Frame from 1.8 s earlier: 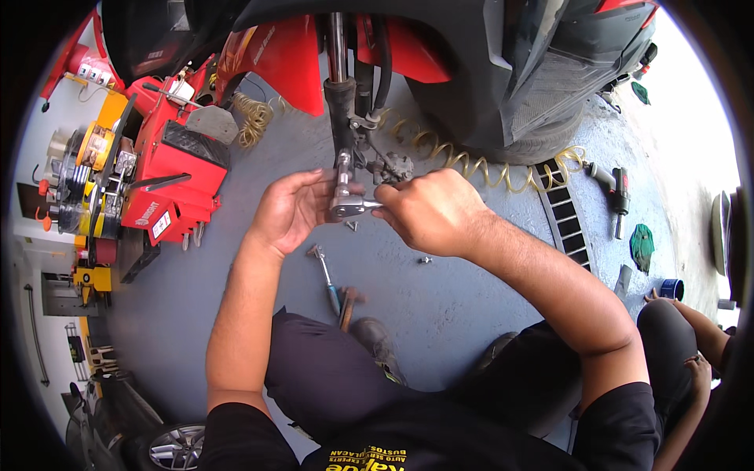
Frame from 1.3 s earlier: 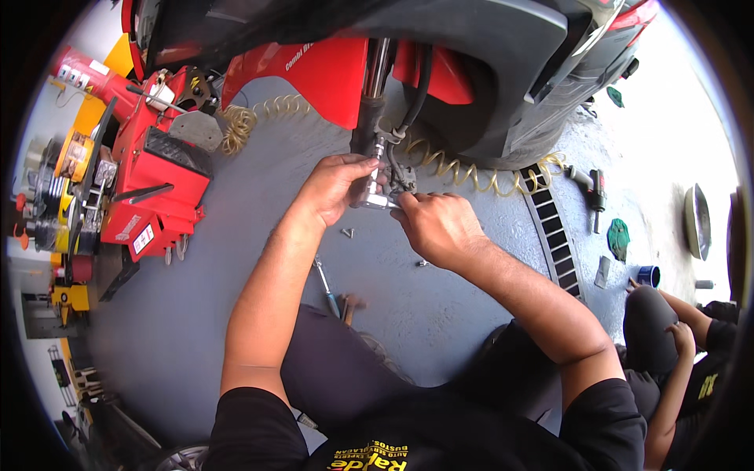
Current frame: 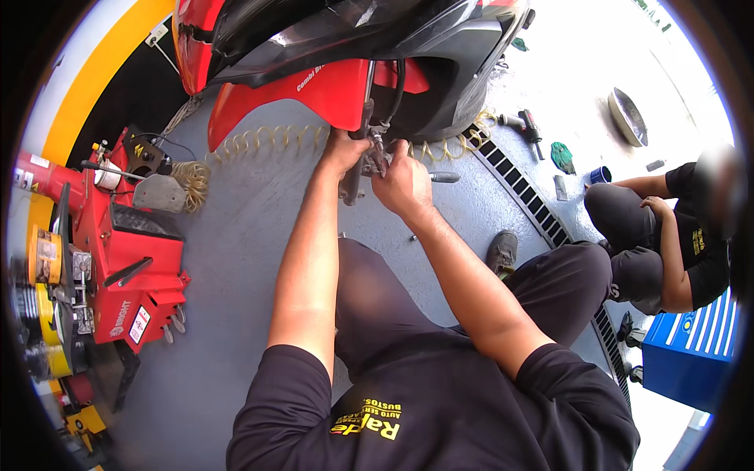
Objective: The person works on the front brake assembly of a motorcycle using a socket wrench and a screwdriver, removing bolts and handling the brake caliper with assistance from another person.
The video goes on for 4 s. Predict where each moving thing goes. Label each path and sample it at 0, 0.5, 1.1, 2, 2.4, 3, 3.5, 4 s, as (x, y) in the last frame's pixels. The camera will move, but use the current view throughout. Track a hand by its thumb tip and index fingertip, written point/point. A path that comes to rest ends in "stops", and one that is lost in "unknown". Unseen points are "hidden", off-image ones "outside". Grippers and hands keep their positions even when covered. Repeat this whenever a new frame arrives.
chrome socket ratchet wrench with dark grip: (386, 170) (385, 190) (388, 169) (386, 159) (385, 165) (391, 161) (398, 146) (406, 147)
motorcycle front fork with red fender: (357, 147) (368, 148) (357, 150) (363, 149) (358, 150) (364, 154) (365, 139) (372, 138)
left hand: (370, 142)/(364, 113) (376, 141)/(376, 123) (367, 142)/(367, 123) (374, 141)/(374, 126) (367, 142)/(369, 127) (375, 139)/(377, 123) (384, 132)/(377, 113) (392, 138)/(384, 130)
right hand: (382, 174)/(401, 150) (391, 165)/(387, 159) (389, 172)/(399, 162) (378, 169)/(387, 159) (392, 167)/(394, 157) (382, 169)/(382, 160) (389, 163)/(388, 144) (398, 165)/(395, 137)

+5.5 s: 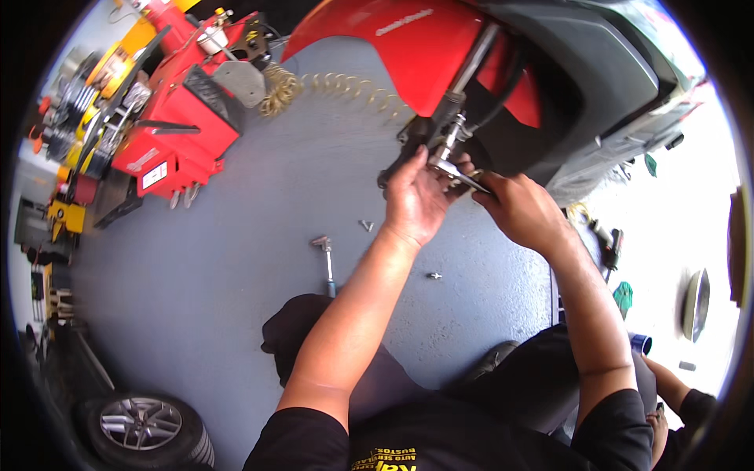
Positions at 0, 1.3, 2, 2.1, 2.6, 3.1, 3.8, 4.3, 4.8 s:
chrome socket ratchet wrench with dark grip: (462, 177) (493, 198) (486, 194) (491, 194) (494, 202) (492, 202) (498, 202) (467, 250) (459, 260)
motorcycle front fork with red fender: (438, 122) (438, 122) (438, 122) (438, 122) (438, 122) (438, 122) (438, 122) (429, 141) (434, 147)
left hand: (416, 142)/(452, 145) (462, 153)/(466, 160) (467, 161)/(470, 155) (475, 157)/(477, 150) (477, 156)/(478, 156) (475, 160)/(478, 154) (499, 161)/(494, 175) (415, 174)/(397, 141) (428, 176)/(413, 157)
right hand: (481, 198)/(488, 192) (493, 205)/(493, 196) (497, 196)/(498, 191) (497, 200)/(497, 194) (488, 202)/(479, 204) (491, 203)/(491, 198) (514, 224)/(515, 206) (480, 262)/(486, 253) (476, 264)/(473, 261)

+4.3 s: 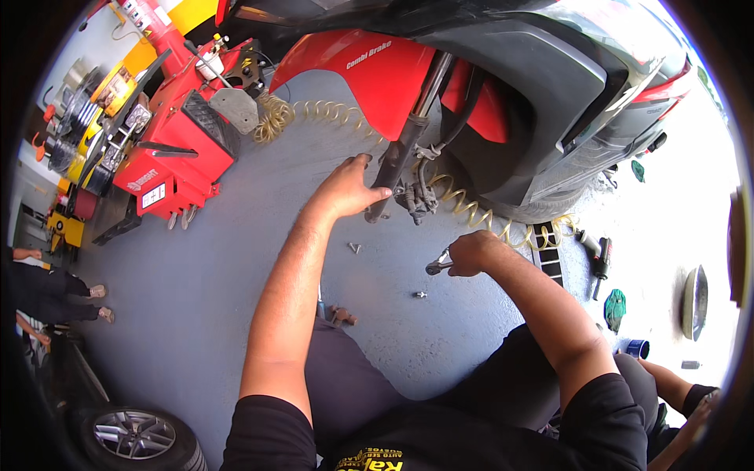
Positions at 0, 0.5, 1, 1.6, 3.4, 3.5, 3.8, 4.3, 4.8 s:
chrome socket ratchet wrench with dark grip: (443, 264) (443, 275) (443, 284) (437, 285) (440, 285) (440, 285) (442, 284) (438, 286) (434, 282)
motorcycle front fork with red fender: (396, 162) (402, 168) (429, 171) (404, 177) (419, 176) stops
left hand: (385, 195)/(368, 166) (398, 195)/(383, 179) (426, 193)/(411, 182) (398, 200)/(391, 185) (416, 198)/(401, 189) (418, 198)/(403, 188) (418, 196)/(402, 186) stops
right hand: (456, 274)/(463, 265) (460, 278)/(457, 276) (461, 288)/(461, 284) (456, 294)/(453, 287) (453, 290)/(456, 289) (453, 290)/(456, 290) (456, 289)/(458, 289) (454, 288)/(455, 290) (455, 289)/(451, 286)

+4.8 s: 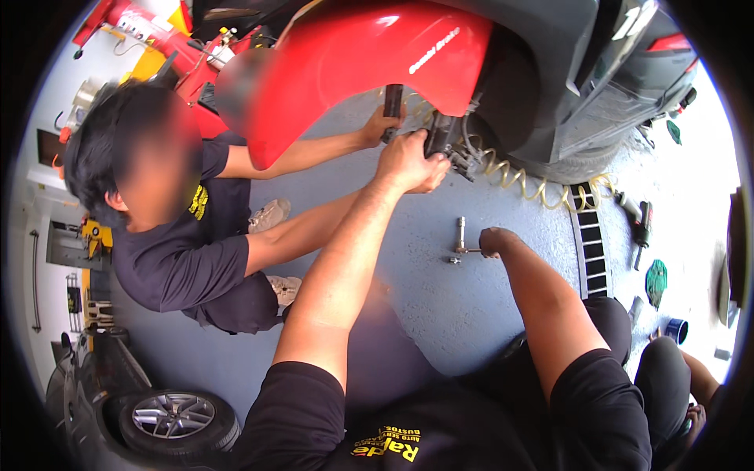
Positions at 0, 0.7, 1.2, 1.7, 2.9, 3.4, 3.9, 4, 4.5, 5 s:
chrome socket ratchet wrench with dark grip: (470, 250) (471, 252) (471, 253) (469, 254) (479, 259) (477, 261) (498, 256) (489, 256) (494, 244) (450, 262)
left hand: (438, 157)/(421, 146) (443, 159)/(428, 147) (444, 159)/(428, 144) (443, 165)/(428, 148) (405, 130)/(393, 119) (406, 132)/(400, 122) (375, 138)/(364, 131) (384, 167)/(376, 164) (400, 196)/(391, 183) (402, 202)/(397, 193)
right hand: (492, 257)/(488, 253) (490, 256)/(493, 256) (492, 254)/(493, 255) (494, 256)/(491, 257) (498, 269)/(500, 266) (499, 272)/(497, 268) (493, 247)/(492, 244) (492, 251)/(491, 246) (459, 258)/(458, 252) (466, 266)/(476, 268)

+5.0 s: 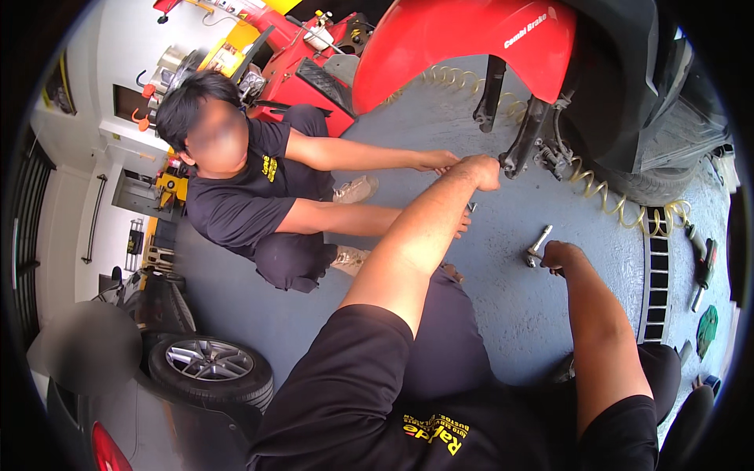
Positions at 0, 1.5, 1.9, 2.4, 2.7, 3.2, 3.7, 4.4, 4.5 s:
chrome socket ratchet wrench with dark grip: (537, 250) (542, 240) (555, 234) (566, 223) (563, 220) (553, 243) stops
grey metal brake caliper: (555, 157) (555, 157) (555, 157) (555, 157) (555, 157) (555, 157) (546, 163) (538, 155) (539, 152)
motorcycle front fork with red fender: (527, 134) (513, 136) (522, 121) (513, 107) (518, 108) (518, 109) (509, 111) (502, 97) (500, 92)
left hand: (496, 186)/(491, 177) (510, 166)/(499, 140) (510, 162)/(508, 143) (505, 157)/(502, 135) (509, 132)/(498, 106) (549, 122)/(534, 93) (488, 157)/(478, 131) (528, 152)/(524, 139) (526, 150)/(520, 140)
right hand: (546, 266)/(554, 270) (551, 254)/(552, 256) (537, 247)/(537, 242) (530, 240)/(526, 236) (531, 228)/(526, 221) (576, 141)/(584, 151) (550, 146)/(553, 156) (549, 147)/(539, 159) (549, 147)/(541, 161)

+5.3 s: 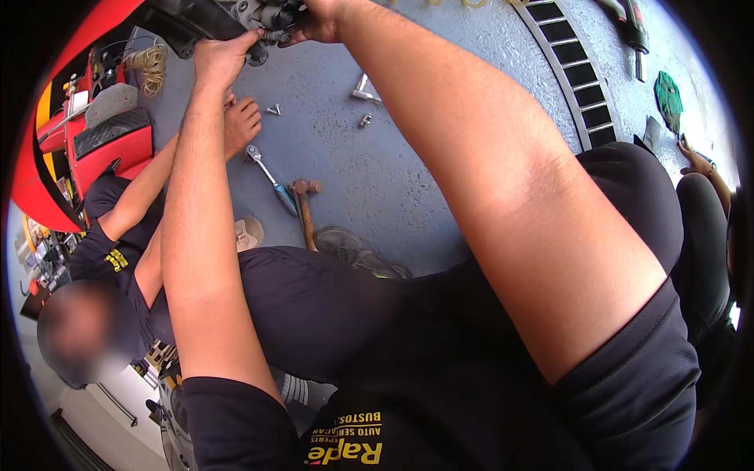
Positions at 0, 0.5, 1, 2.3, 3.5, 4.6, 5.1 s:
grey metal brake caliper: (278, 16) (267, 48) (290, 31) (259, 20) stops
motorcycle front fork with red fender: (210, 19) (178, 29) stops
small silver bolts: (275, 111) (275, 111) (284, 113) (250, 99) (236, 35) (231, 34) (242, 31)
left hand: (261, 30)/(245, 33) (253, 76)/(248, 68) (289, 115)/(276, 106) (247, 79)/(252, 89) (238, 35)/(237, 35) (233, 31)/(243, 29) (232, 30)/(246, 33)
right hand: outside/(258, 4) (263, 3)/(263, 19) (280, 9)/(291, 12) outside (259, 7)/(267, 10) stops

